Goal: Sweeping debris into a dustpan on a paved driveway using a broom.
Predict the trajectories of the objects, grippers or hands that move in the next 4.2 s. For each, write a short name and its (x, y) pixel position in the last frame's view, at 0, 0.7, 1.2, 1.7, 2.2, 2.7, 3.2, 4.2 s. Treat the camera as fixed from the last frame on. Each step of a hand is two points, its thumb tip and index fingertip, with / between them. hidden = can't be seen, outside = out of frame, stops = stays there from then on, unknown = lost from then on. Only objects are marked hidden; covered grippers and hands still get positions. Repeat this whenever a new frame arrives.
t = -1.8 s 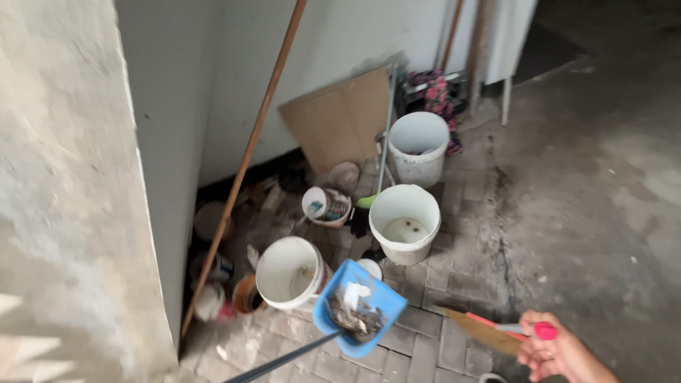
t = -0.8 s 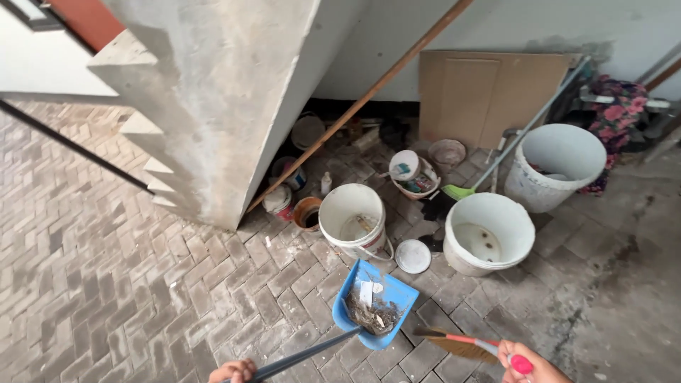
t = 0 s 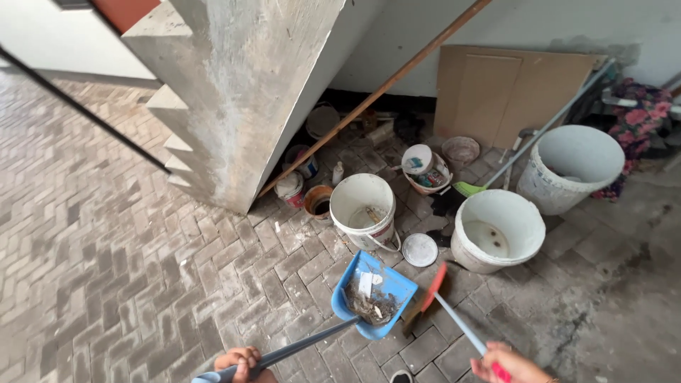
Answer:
blue long-handled dustpan: (370, 301) (374, 360) outside outside outside outside outside outside
red broom with gray handle: (437, 297) (467, 297) (408, 333) (468, 313) (350, 344) outside (425, 334) (388, 277)
left hand: (245, 363)/(243, 366) outside outside outside outside outside outside outside
right hand: (485, 359)/(483, 348) (581, 361)/(592, 367) outside outside outside outside outside (467, 330)/(468, 329)

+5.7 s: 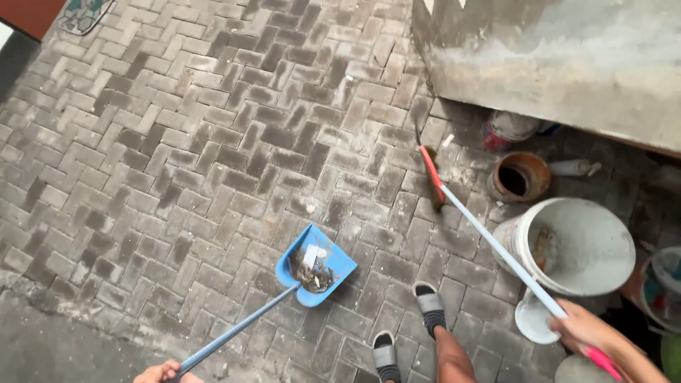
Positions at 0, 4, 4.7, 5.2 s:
blue long-handled dustpan: (313, 269) (254, 287) (208, 285) (181, 310)
red broom with gray handle: (443, 188) (359, 210) (328, 148) (213, 200)
left hand: (153, 376)/(161, 382) outside (110, 338)/(124, 356) outside
right hand: (550, 324)/(552, 320) (401, 278)/(408, 278) (407, 223)/(407, 220) (308, 235)/(314, 241)

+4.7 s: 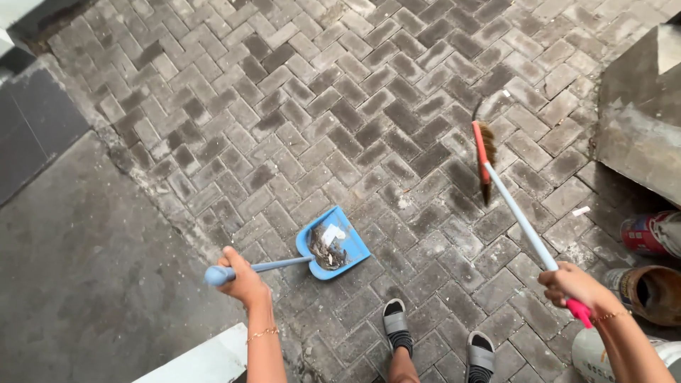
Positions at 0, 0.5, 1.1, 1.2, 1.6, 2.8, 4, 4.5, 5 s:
blue long-handled dustpan: (328, 247) (293, 257) (267, 279) (267, 279) (274, 281) (331, 229) (361, 203) (356, 207) (354, 210)
red broom with gray handle: (487, 166) (355, 162) (386, 189) (371, 190) (392, 217) (466, 135) (432, 205) (472, 156) (428, 201)
left hand: (225, 251)/(234, 276) (112, 318)/(117, 348) (89, 375)/outside (88, 379)/outside (101, 357)/outside (237, 238)/(240, 259) (316, 178)/(321, 201) (309, 178)/(315, 202) (308, 178)/(313, 200)
right hand: (542, 286)/(544, 283) (439, 246)/(441, 255) (462, 285)/(454, 288) (475, 302)/(464, 294) (477, 296)/(479, 294) (600, 255)/(595, 258) (512, 317)/(506, 319) (505, 260)/(504, 269) (528, 339)/(522, 337)

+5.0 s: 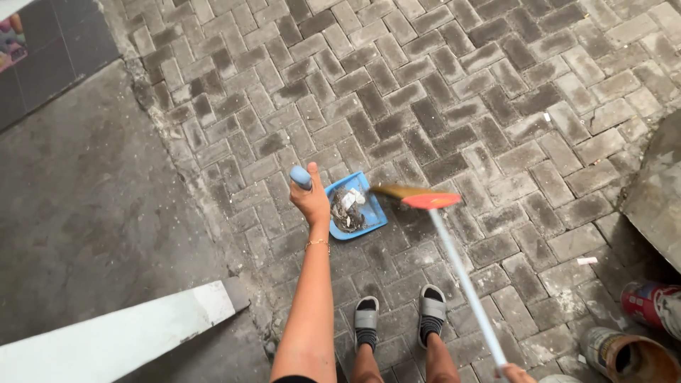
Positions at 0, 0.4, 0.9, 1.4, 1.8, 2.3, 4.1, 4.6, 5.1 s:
blue long-handled dustpan: (349, 209) (353, 210) (351, 210) (356, 214) (354, 213) (349, 215) (491, 165) outside outside
red broom with gray handle: (433, 211) (462, 241) (441, 198) (426, 227) (443, 196) (429, 224) hidden hidden outside
left hand: (311, 165)/(311, 188) (322, 168)/(323, 188) (318, 173)/(318, 189) (325, 173)/(325, 193) (325, 170)/(325, 190) (319, 172)/(320, 193) (356, 67)/(372, 64) outside outside
right hand: (493, 372)/(487, 367) (456, 339)/(452, 348) (505, 347)/(502, 357) (436, 327)/(435, 336) (494, 344)/(496, 354) (455, 342)/(454, 348) unknown

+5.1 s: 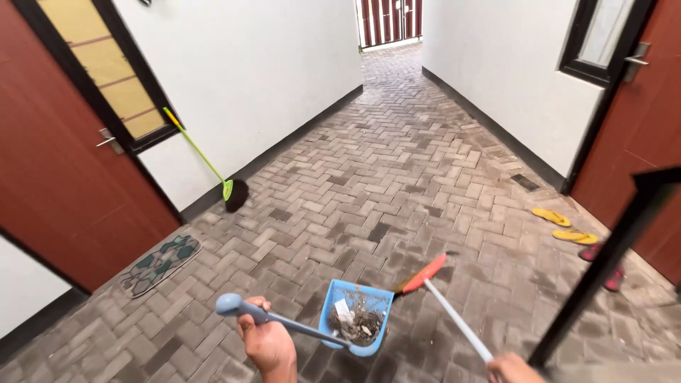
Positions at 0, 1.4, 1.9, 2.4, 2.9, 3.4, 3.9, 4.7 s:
blue long-handled dustpan: (354, 321) (400, 91) (399, 70) (401, 59) (401, 38) (398, 20) (399, 8) (390, 6)
red broom with gray handle: (428, 283) (421, 103) (428, 89) (427, 79) (419, 41) (408, 22) (408, 15) (402, 10)
left hand: (244, 312)/(259, 307) (348, 78)/(350, 80) (361, 60)/(363, 62) (364, 50)/(368, 52) (370, 31)/(372, 33) (374, 14)/(375, 15) (375, 2)/(377, 4) (372, 2)/(373, 3)
right hand: (484, 351)/(490, 363) (427, 97)/(423, 98) (421, 76)/(419, 77) (424, 66)/(423, 67) (415, 26)/(415, 31) (409, 4)/(409, 10) outside/(406, 1) (399, 1)/(400, 2)

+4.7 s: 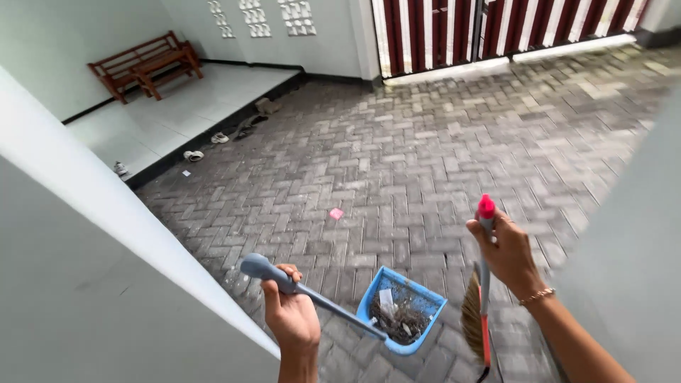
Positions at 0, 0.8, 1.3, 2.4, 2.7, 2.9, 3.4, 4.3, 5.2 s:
blue long-handled dustpan: (399, 314) (425, 130) (449, 73) outside outside outside outside outside outside
red broom with gray handle: (484, 316) (473, 146) (485, 77) outside outside outside outside outside outside
black gate slide bolt: hidden hidden outside outside outside outside outside (475, 6) (473, 18)
left hand: (265, 284)/(280, 278) (351, 113)/(357, 117) (413, 54)/(417, 53) outside outside outside outside (480, 16)/(479, 18) (473, 26)/(475, 27)
right hand: (472, 227)/(479, 229) (466, 92)/(467, 92) (482, 34)/(487, 36) outside outside outside outside outside outside

